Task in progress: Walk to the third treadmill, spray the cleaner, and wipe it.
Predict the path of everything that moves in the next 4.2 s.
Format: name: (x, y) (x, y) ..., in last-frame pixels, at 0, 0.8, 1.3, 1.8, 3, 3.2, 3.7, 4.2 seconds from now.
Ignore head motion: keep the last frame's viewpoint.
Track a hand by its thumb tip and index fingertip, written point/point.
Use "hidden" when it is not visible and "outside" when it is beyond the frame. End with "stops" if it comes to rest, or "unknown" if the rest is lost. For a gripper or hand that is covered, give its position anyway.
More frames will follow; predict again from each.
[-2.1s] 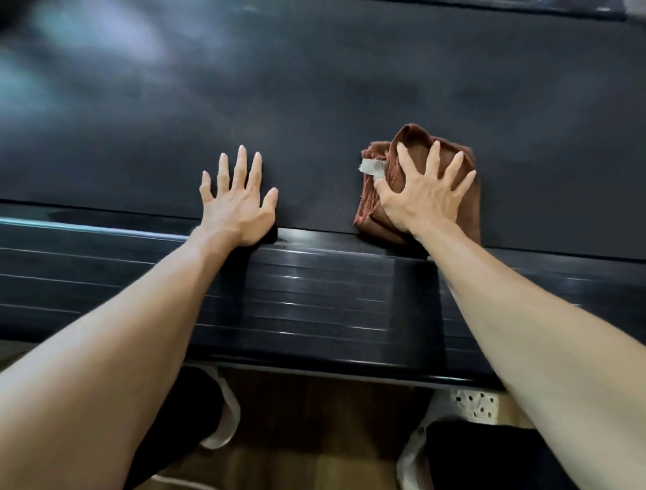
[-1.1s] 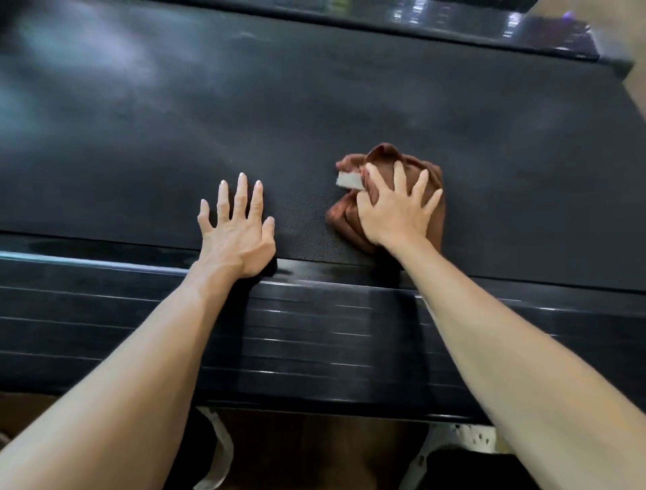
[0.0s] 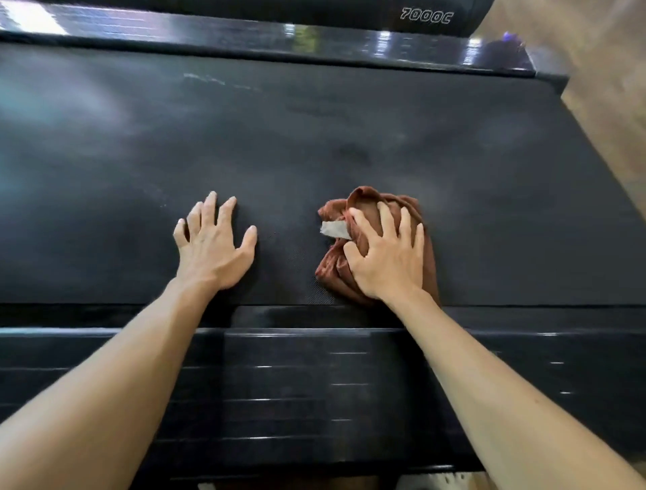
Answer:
brown cleaning cloth with white tag: (376, 245) (368, 178) (369, 191) (338, 209) (284, 160) (359, 149) (342, 216) (362, 180)
left hand: (250, 226)/(230, 198) (249, 223)/(224, 189) stops
right hand: (349, 239)/(359, 210) (344, 170)/(357, 152) (342, 187)/(352, 166) (303, 207)/(317, 176) (261, 158)/(254, 138) (338, 140)/(347, 126) (314, 214)/(317, 186) (333, 176)/(341, 156)

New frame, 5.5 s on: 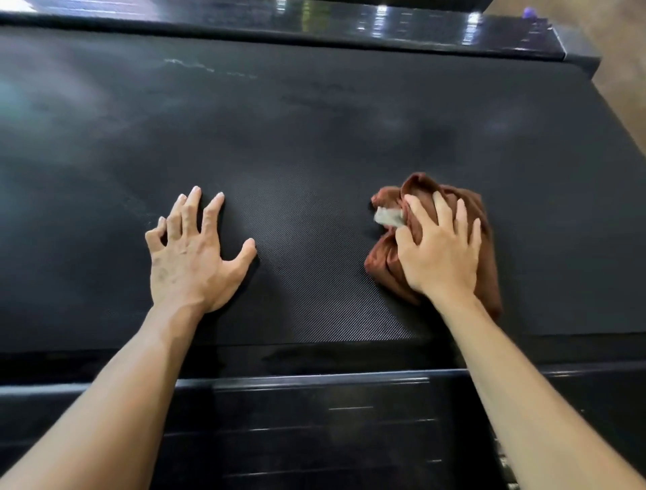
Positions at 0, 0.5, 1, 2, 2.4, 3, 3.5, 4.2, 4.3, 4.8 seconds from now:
brown cleaning cloth with white tag: (434, 242) (348, 196) (360, 158) (297, 167) (311, 117) (325, 116) (350, 142) (369, 133) (360, 111) (350, 148)
right hand: (401, 225)/(410, 197) (314, 195)/(318, 165) (317, 147)/(338, 130) (268, 177)/(270, 142) (286, 112)/(292, 97) (305, 111)/(312, 99) (330, 137)/(336, 116) (350, 125)/(352, 109) (338, 104)/(344, 92) (331, 147)/(326, 125)

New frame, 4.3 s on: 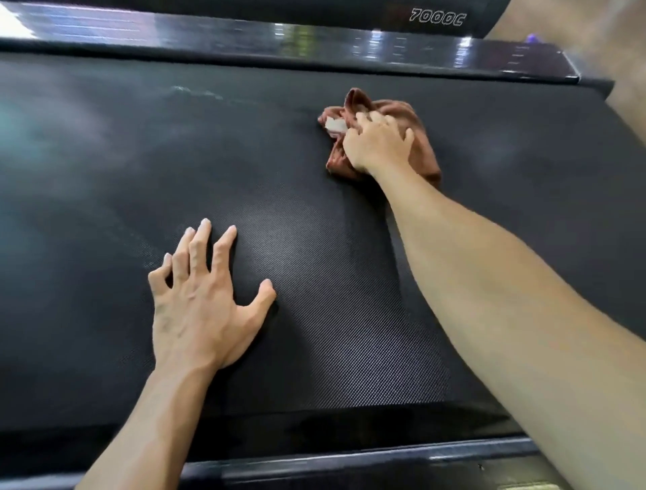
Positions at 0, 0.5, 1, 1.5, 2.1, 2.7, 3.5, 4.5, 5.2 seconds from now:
brown cleaning cloth with white tag: (381, 137) (373, 177) (313, 175) (338, 179) (280, 168) (281, 163) (242, 157) (184, 103) (245, 114)
left hand: (267, 281)/(229, 234) (267, 280)/(228, 232) (267, 280)/(229, 233) (269, 278)/(226, 229) (267, 277)/(214, 223) (314, 172)/(291, 147) (289, 179)/(268, 143) (228, 112)/(201, 96) (282, 128)/(262, 104)
right hand: (355, 130)/(360, 116) (350, 174)/(342, 151) (282, 180)/(279, 152) (298, 173)/(311, 146) (370, 182)/(360, 158) (365, 183)/(359, 158) (355, 181)/(355, 154) stops

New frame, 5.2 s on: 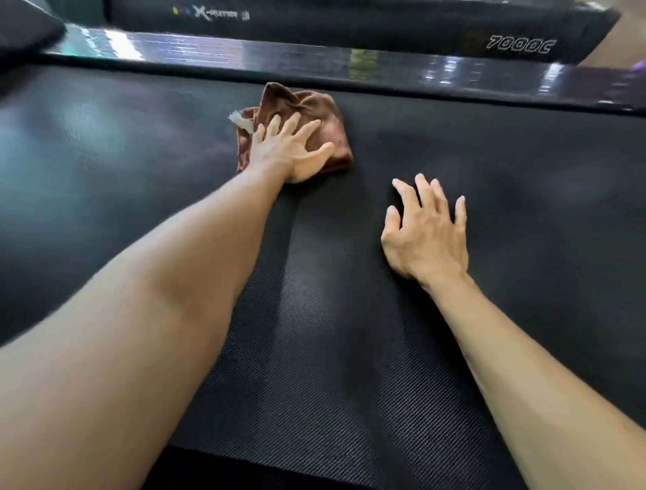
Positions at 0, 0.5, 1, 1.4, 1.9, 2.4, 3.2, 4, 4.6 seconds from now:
brown cleaning cloth with white tag: (293, 131) (208, 274) (222, 257) (411, 232) (439, 265) (387, 128) (466, 148) (418, 396) (424, 408)
left hand: (327, 147)/(313, 123) (266, 299)/(247, 241) (210, 262)/(203, 215) (399, 240)/(385, 197) (426, 269)/(408, 220) (375, 131)/(368, 108) (458, 157)/(443, 126) (389, 406)/(364, 323) (282, 435)/(271, 350)
right hand: (396, 207)/(403, 179) (386, 213)/(399, 178) (261, 244)/(264, 204) (450, 228)/(451, 196) (463, 266)/(475, 231) (401, 132)/(415, 121) (474, 152)/(496, 135) (429, 398)/(466, 333) (315, 377)/(366, 302)

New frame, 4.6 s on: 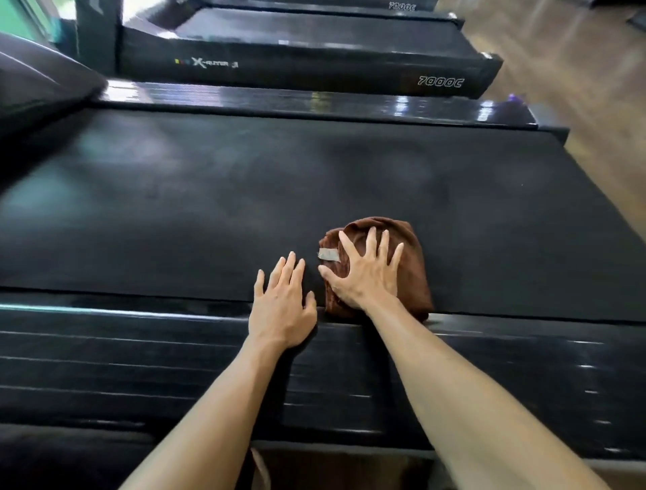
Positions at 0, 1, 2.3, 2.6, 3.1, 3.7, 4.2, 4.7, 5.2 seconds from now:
brown cleaning cloth with white tag: (376, 269) (378, 269) (565, 294) (561, 288) (555, 276) (499, 274) (450, 261) (446, 269) (534, 235)
left hand: (309, 290)/(298, 254) (311, 296)/(296, 257) (482, 286)/(459, 251) (479, 296)/(459, 262) (426, 256)/(417, 228) (407, 251)/(409, 225) (380, 263)/(384, 231) (376, 269)/(375, 236) (458, 260)/(449, 233)
right hand: (322, 263)/(345, 231) (334, 269)/(362, 231) (527, 290)/(542, 258) (519, 288)/(539, 255) (514, 271)/(536, 241) (463, 285)/(473, 243) (416, 267)/(429, 232) (417, 274)/(426, 238) (505, 233)/(518, 211)

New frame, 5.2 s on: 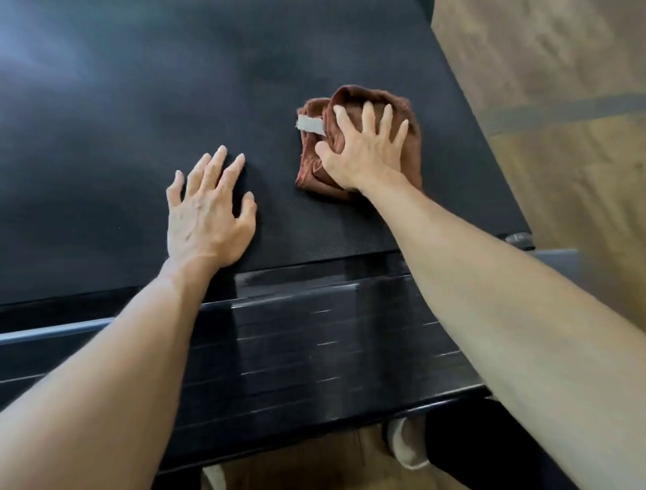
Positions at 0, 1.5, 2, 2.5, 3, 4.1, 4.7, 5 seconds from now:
brown cleaning cloth with white tag: (360, 142) (417, 193) (435, 182) (449, 139) (466, 160) (369, 173) stops
right hand: (320, 145)/(343, 110) (374, 185)/(418, 153) (394, 164)/(443, 144) (424, 122)/(461, 110) (456, 135)/(495, 134) (329, 165)/(350, 118) (332, 221)/(348, 191) (354, 218)/(355, 211)

